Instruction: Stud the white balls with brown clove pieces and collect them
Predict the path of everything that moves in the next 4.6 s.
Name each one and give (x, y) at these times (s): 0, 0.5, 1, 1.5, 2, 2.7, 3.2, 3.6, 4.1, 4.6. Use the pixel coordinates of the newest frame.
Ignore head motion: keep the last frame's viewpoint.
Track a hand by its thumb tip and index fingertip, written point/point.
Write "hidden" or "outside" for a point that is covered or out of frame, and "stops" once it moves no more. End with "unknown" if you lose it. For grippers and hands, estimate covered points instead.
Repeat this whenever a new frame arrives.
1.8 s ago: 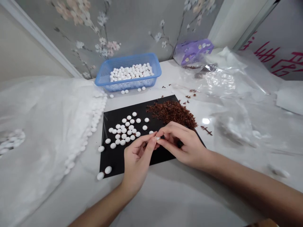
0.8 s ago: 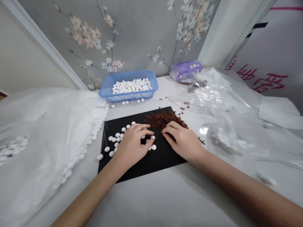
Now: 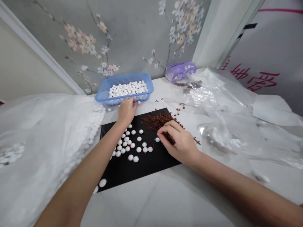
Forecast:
white ball: (134, 103) (154, 139) (154, 153) (152, 153) (152, 153) (141, 145) (139, 150) stops
brown clove piece: hidden (163, 132) (154, 148) (152, 148) (150, 149) (144, 144) hidden hidden hidden hidden
left hand: (137, 104)/(137, 104) (154, 138)/(155, 135) (153, 154)/(154, 153) (151, 153)/(152, 154) (150, 153)/(152, 154) (141, 148)/(142, 146) (133, 143)/(133, 138) (122, 128)/(123, 125) (124, 108)/(125, 106) (128, 108)/(128, 108)
right hand: (162, 133)/(159, 134) (168, 133)/(164, 133) (161, 147)/(156, 149) (158, 154)/(153, 150) (154, 156)/(151, 151) (163, 135)/(161, 131) (165, 132)/(164, 135) (165, 129)/(164, 131) (163, 133)/(158, 131) (162, 135)/(156, 132)

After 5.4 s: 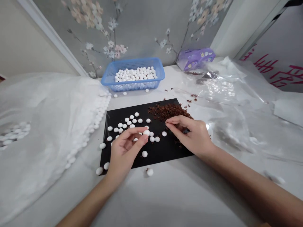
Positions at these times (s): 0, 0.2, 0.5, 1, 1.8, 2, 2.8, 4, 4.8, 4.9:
white ball: (146, 133) (178, 176) (178, 169) (156, 149) (155, 149) (154, 150) (153, 152) (146, 163) stops
white ball: (116, 96) (116, 96) (116, 96) (116, 96) (116, 96) (116, 96) (116, 96) (116, 96) (134, 114) (139, 125)
brown clove piece: (166, 124) (166, 124) (164, 128) (159, 142) (156, 145) (155, 146) (153, 148) hidden hidden hidden
left hand: (146, 136)/(146, 131) (172, 175)/(177, 165) (176, 174)/(180, 165) (156, 154)/(150, 148) (153, 155)/(146, 154) (152, 154)/(145, 156) (151, 155)/(143, 161) (124, 120)/(128, 116) (135, 115)/(133, 112) (140, 125)/(138, 122)
right hand: (170, 125)/(167, 124) (169, 125)/(168, 126) (166, 129)/(167, 130) (163, 142)/(162, 145) (161, 153)/(157, 147) (159, 154)/(157, 148) (158, 153)/(154, 150) (173, 124)/(171, 129) (170, 126)/(167, 124) (169, 127)/(166, 126)

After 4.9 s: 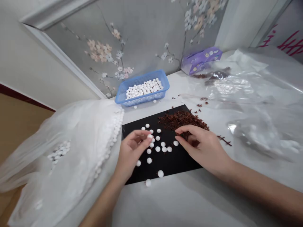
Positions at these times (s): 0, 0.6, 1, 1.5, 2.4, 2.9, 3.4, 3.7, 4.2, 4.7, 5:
white ball: (150, 137) (163, 153) (167, 159) (168, 162) (169, 163) (169, 164) (165, 153) (159, 150) stops
white ball: (135, 107) (135, 107) (135, 107) (135, 107) (135, 107) (135, 107) (135, 107) (135, 107) (136, 107) (149, 125) (160, 158)
brown clove piece: (176, 134) (171, 142) (170, 153) (169, 157) (169, 159) hidden hidden hidden hidden hidden hidden
left hand: (151, 137)/(150, 134) (164, 156)/(163, 151) (168, 165)/(165, 161) (168, 167)/(166, 163) (168, 168)/(167, 165) (169, 169)/(169, 167) (163, 157)/(165, 152) (157, 152)/(160, 145) (136, 107)/(135, 105) (149, 120)/(148, 116) (162, 159)/(161, 154)
right hand: (180, 136)/(177, 135) (174, 142)/(171, 142) (173, 152)/(174, 155) (175, 158)/(171, 161) (174, 165)/(174, 166) (173, 166)/(176, 168) (185, 138)/(180, 134) (187, 134)/(185, 137) (185, 129)/(185, 132) (182, 137)/(178, 135) (181, 138)/(175, 134)

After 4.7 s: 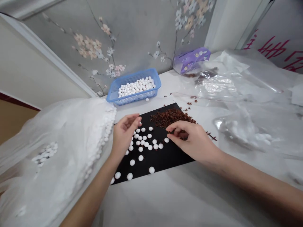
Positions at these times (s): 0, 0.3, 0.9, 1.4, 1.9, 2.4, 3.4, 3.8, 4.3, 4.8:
white ball: (140, 124) (148, 156) (155, 155) (156, 155) (156, 156) (149, 153) (154, 157) (156, 159) (157, 159) (193, 141)
brown clove piece: (168, 132) (165, 132) (162, 138) (161, 143) (161, 148) hidden hidden hidden hidden hidden
left hand: (140, 119)/(139, 115) (152, 157)/(151, 152) (160, 159)/(157, 155) (160, 159)/(157, 155) (159, 159)/(157, 155) (151, 156)/(150, 152) (155, 159)/(156, 156) (157, 163)/(157, 157) (156, 162)/(159, 160) (191, 146)/(199, 143)
right hand: (171, 135)/(168, 133) (170, 136)/(164, 132) (166, 140)/(162, 139) (165, 144)/(164, 145) (164, 148)/(164, 150) (166, 150)/(160, 150) (164, 147)/(162, 148) (165, 147)/(163, 147) (163, 147)/(161, 147) (165, 144)/(160, 141)

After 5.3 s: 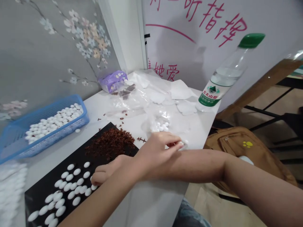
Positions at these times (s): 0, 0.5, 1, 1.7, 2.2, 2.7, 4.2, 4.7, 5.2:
white ball: (78, 131) (78, 131) (78, 131) (77, 139) (82, 190) outside (75, 226) outside outside
brown clove piece: hidden hidden hidden hidden (91, 179) (85, 209) (88, 215) (91, 212) hidden
left hand: (181, 145)/(184, 152) (173, 143)/(179, 137) (105, 138)/(112, 129) (82, 137)/(83, 140) (84, 185)/(93, 181) (88, 219)/(96, 214) (91, 213)/(99, 213) (91, 214)/(97, 212) (92, 212)/(97, 209)
right hand: (105, 183)/(99, 187) (105, 185)/(96, 186) (103, 189)/(101, 193) (103, 193)/(102, 198) (101, 177)/(93, 179) (94, 202)/(87, 211) (97, 206)/(89, 218) (97, 216)/(84, 222) (97, 217)/outside

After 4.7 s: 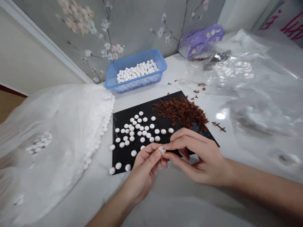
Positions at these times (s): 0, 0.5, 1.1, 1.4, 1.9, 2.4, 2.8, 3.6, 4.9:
white ball: (162, 150) (161, 150) (159, 148) (158, 148) (152, 148) (143, 150) (143, 150) (143, 150) hidden
white ball: (171, 131) (171, 131) (171, 131) (171, 131) (171, 131) (168, 133) (167, 138) hidden hidden
cluster of white balls: (136, 130) (136, 130) (136, 130) (136, 130) (136, 130) (136, 130) (136, 130) (137, 134) (124, 136)
left hand: (160, 149)/(164, 151) (162, 149)/(166, 149) (160, 147)/(164, 147) (160, 147)/(165, 147) (151, 152)/(156, 143) (113, 169)/(111, 152) (118, 184)/(106, 161) (130, 136)/(121, 119) (115, 127)/(120, 117)
right hand: (171, 155)/(165, 152) (173, 156)/(167, 160) (173, 161)/(163, 158) (176, 163)/(162, 155) (175, 126)/(171, 122) (171, 133)/(169, 132) (170, 139)/(166, 135) (160, 169)/(151, 137) (127, 152)/(124, 113)

